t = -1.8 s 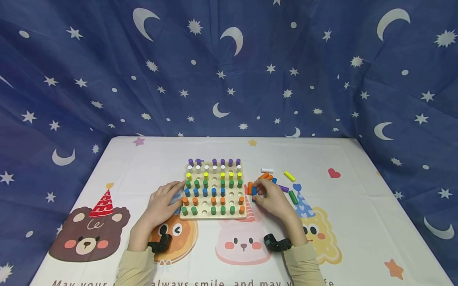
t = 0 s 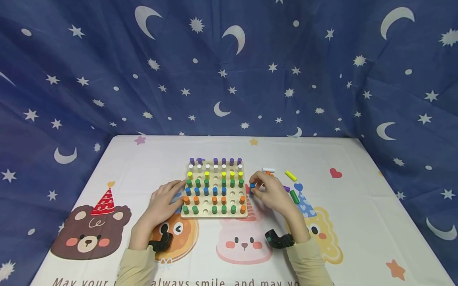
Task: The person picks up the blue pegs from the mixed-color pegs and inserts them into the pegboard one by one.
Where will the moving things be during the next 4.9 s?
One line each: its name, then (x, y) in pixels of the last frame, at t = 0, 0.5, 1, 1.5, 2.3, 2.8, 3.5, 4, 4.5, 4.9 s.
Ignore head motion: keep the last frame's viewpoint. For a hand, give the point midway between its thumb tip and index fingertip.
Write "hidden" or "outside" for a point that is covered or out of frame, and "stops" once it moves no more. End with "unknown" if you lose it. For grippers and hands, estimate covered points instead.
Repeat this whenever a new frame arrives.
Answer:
blue cylindrical peg: (253, 187) (248, 187) (240, 188) (236, 189) (234, 190) stops
right hand: (250, 187) (246, 186) (238, 187) (234, 188) (232, 190) (231, 191) (231, 191) (232, 190) (242, 191) (256, 190)

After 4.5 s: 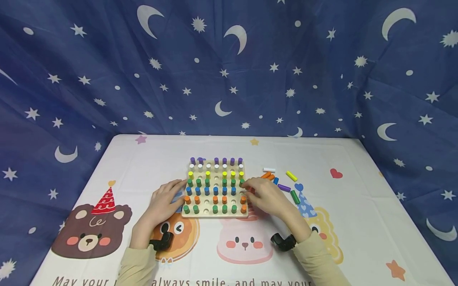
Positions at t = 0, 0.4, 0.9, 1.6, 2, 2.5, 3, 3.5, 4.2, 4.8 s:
blue cylindrical peg: (276, 182) hidden hidden (275, 184) (274, 185) (273, 185) (272, 184) (272, 183) (269, 182) (261, 183)
right hand: (243, 191) (256, 190) (268, 188) (273, 186) (273, 186) (272, 186) (270, 187) (269, 184) (268, 183) (259, 184)

